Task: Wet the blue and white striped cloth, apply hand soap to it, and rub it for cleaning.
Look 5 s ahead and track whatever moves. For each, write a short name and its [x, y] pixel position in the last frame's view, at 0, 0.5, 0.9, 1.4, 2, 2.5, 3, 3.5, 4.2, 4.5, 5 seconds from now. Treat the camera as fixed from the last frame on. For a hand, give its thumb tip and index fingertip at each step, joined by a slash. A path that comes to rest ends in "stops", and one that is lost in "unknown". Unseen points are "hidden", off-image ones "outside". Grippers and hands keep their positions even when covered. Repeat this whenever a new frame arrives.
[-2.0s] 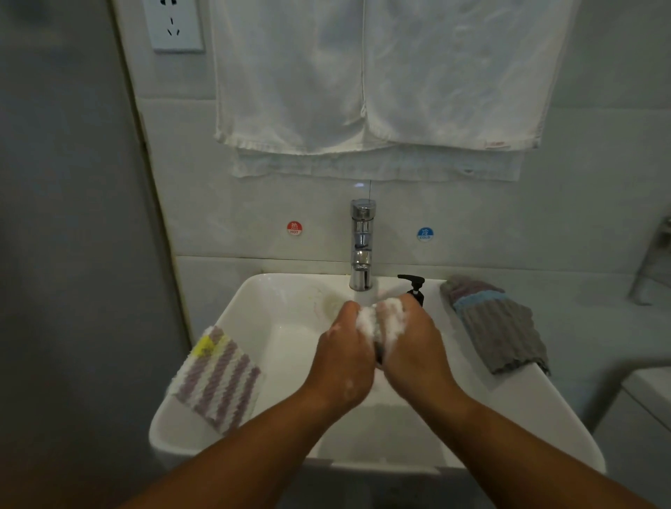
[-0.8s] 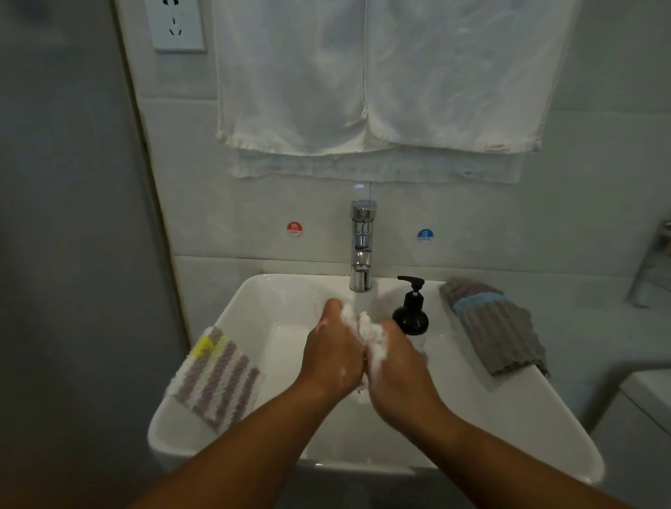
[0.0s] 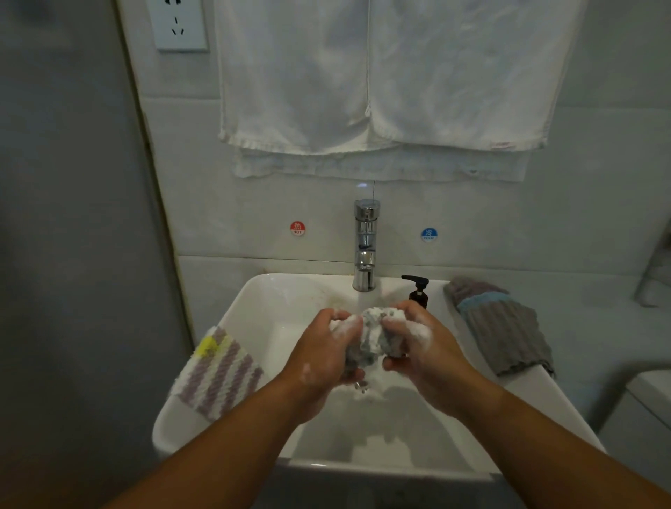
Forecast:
blue and white striped cloth: [373, 335] [371, 328] [372, 329] [381, 318] [365, 322] [382, 328] [363, 332] [380, 332] [379, 332] [370, 330] [364, 334]
left hand: [354, 317]/[358, 316] [352, 306]/[363, 310] [357, 318]/[361, 307] [371, 309]/[378, 313] [352, 308]/[357, 311] [355, 318]/[377, 326] [336, 316]/[360, 319] [352, 340]/[375, 325] [348, 327]/[362, 303] [339, 328]/[351, 307] [343, 319]/[355, 311]
right hand: [382, 318]/[378, 319] [381, 316]/[376, 314] [381, 319]/[374, 311] [377, 302]/[377, 316] [368, 318]/[365, 320] [382, 314]/[382, 307] [363, 345]/[363, 333] [392, 339]/[378, 320] [389, 341]/[377, 319] [380, 328]/[386, 309] [367, 330]/[366, 323]

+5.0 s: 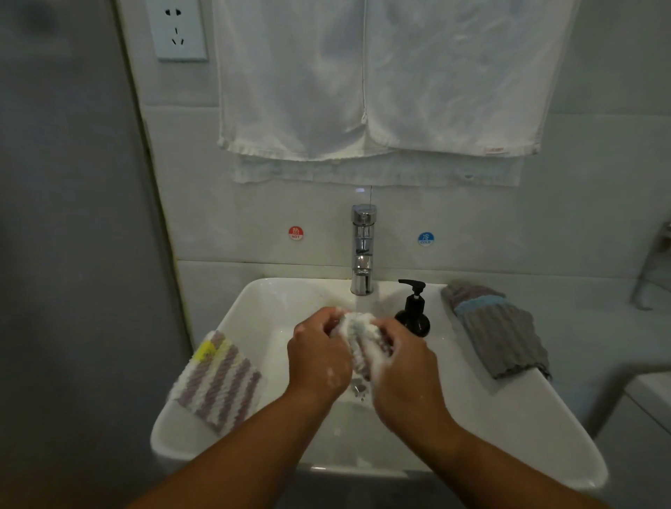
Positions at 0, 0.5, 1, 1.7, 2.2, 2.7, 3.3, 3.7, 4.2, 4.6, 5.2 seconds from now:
blue and white striped cloth: [361, 339] [373, 330] [363, 334] [357, 335] [382, 334] [353, 338] [367, 339] [355, 342] [369, 334] [362, 330] [374, 336]
left hand: [340, 324]/[352, 316] [350, 321]/[360, 323] [338, 305]/[347, 307] [332, 311]/[342, 320] [361, 318]/[367, 329] [332, 316]/[338, 321] [346, 318]/[350, 330] [331, 322]/[342, 329] [350, 327]/[358, 334] [343, 306]/[339, 311] [379, 337]/[365, 316]
right hand: [363, 335]/[363, 327] [369, 312]/[367, 316] [362, 332]/[361, 342] [355, 340]/[351, 339] [376, 316]/[373, 325] [351, 351]/[349, 340] [359, 342]/[355, 345] [352, 356]/[350, 348] [355, 338]/[360, 343] [384, 304]/[379, 313] [364, 230]/[375, 209]

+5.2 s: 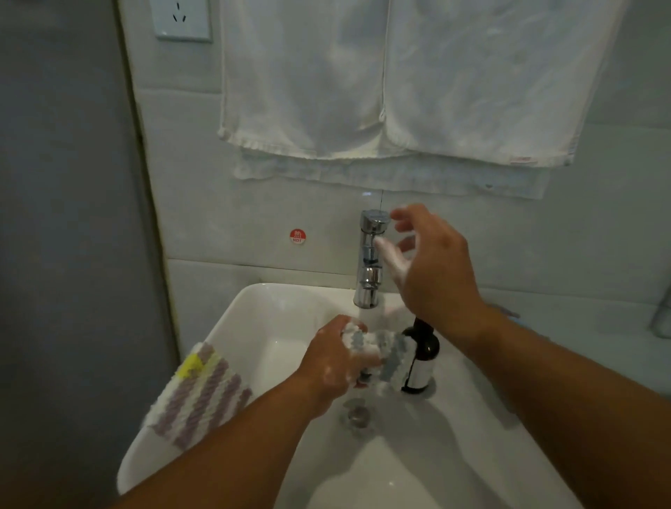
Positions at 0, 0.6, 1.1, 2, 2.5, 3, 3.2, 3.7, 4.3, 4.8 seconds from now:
blue and white striped cloth: [380, 356] [380, 353] [380, 353] [380, 356] [379, 356] [376, 354] [371, 345] [353, 333] [368, 337] [358, 318]
left hand: [385, 357]/[371, 332] [380, 352]/[364, 330] [377, 351]/[366, 328] [385, 349]/[369, 327] [384, 349]/[368, 327] [379, 344]/[360, 328] [375, 336]/[356, 327] [347, 312]/[350, 310] [366, 303]/[365, 313] [365, 317]/[363, 320]
right hand: [377, 239]/[390, 216] [369, 212]/[376, 206] [369, 202]/[375, 201] [370, 207]/[376, 206] [373, 209]/[377, 205] [374, 218]/[386, 197] [394, 298]/[414, 269] [357, 303]/[358, 296] [375, 305]/[363, 331] [372, 303]/[360, 332]

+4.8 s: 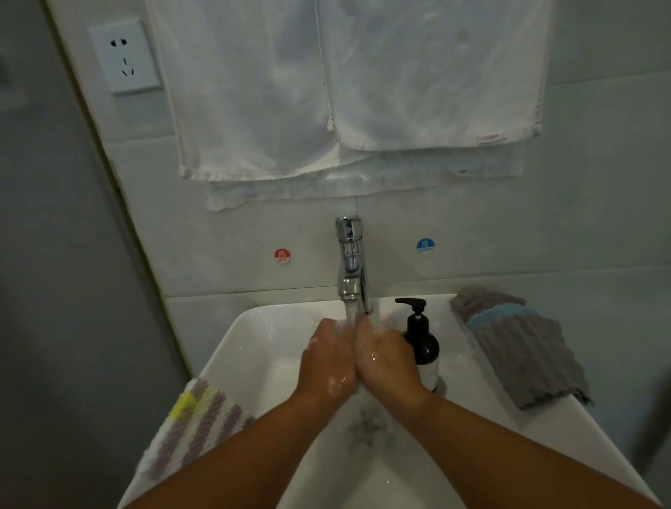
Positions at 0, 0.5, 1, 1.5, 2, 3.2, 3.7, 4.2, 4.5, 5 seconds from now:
blue and white striped cloth: [347, 331] [347, 360] [349, 365] [347, 370] [343, 379] [347, 377] [353, 354] [346, 373] [343, 358] [350, 383]
left hand: [355, 329]/[354, 332] [349, 334]/[351, 334] [348, 335]/[350, 336] [345, 336]/[348, 340] [333, 326]/[345, 338] [335, 328]/[339, 336] [359, 342]/[350, 321] [325, 324]/[348, 341] [326, 339]/[333, 329] [332, 320]/[353, 350]
right hand: [358, 314]/[349, 345] [359, 332]/[348, 344] [348, 319]/[343, 337] [350, 323]/[347, 338] [348, 325]/[344, 345] [347, 326]/[342, 347] [357, 335]/[352, 314] [348, 323]/[340, 340] [333, 358]/[335, 325] [346, 320]/[335, 346]

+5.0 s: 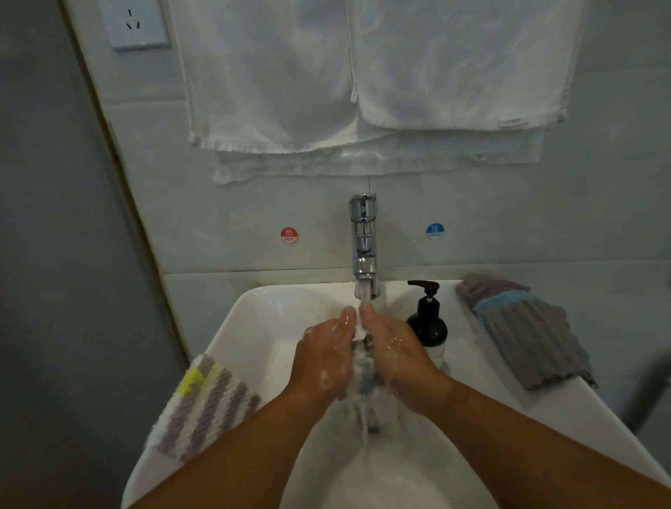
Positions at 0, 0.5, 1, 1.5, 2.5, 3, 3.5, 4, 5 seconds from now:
blue and white striped cloth: [363, 362] [366, 347] [360, 350] [361, 345] [354, 331] [361, 349] [364, 329] [367, 329] [364, 338]
left hand: [346, 299]/[365, 330] [364, 316]/[361, 307] [349, 312]/[357, 312] [346, 331]/[357, 324] [368, 336]/[352, 307] [344, 308]/[360, 319] [358, 310]/[357, 311] [361, 313]/[346, 290] [350, 325]/[341, 296]
right hand: [360, 300]/[347, 326] [358, 322]/[358, 309] [358, 314]/[355, 314] [363, 306]/[357, 314] [362, 310]/[358, 311] [358, 310]/[351, 318] [365, 307]/[366, 299] [363, 313]/[357, 304] [359, 322]/[358, 313]

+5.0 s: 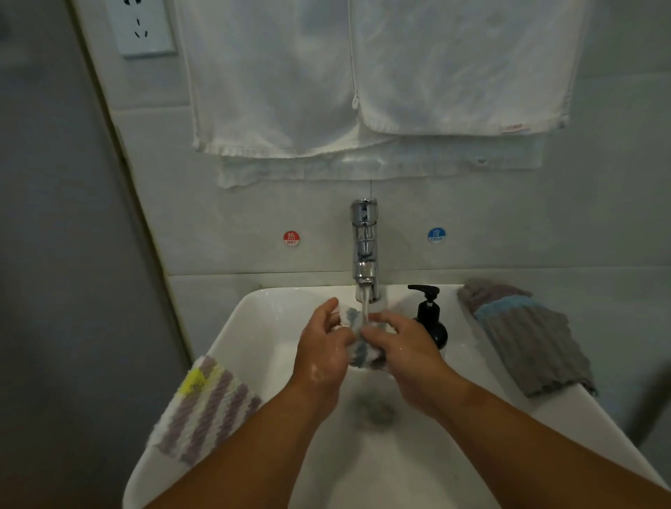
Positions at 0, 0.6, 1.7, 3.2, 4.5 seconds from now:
blue and white striped cloth: [364, 341] [362, 345] hidden [356, 322] [365, 334]
left hand: [350, 329]/[342, 300] [340, 304]/[347, 314] [350, 307]/[364, 321] [343, 294]/[346, 292] [349, 309]/[359, 318]
right hand: [359, 325]/[358, 316] [358, 316]/[352, 311] [369, 302]/[358, 326] [363, 303]/[364, 294] [362, 310]/[353, 316]

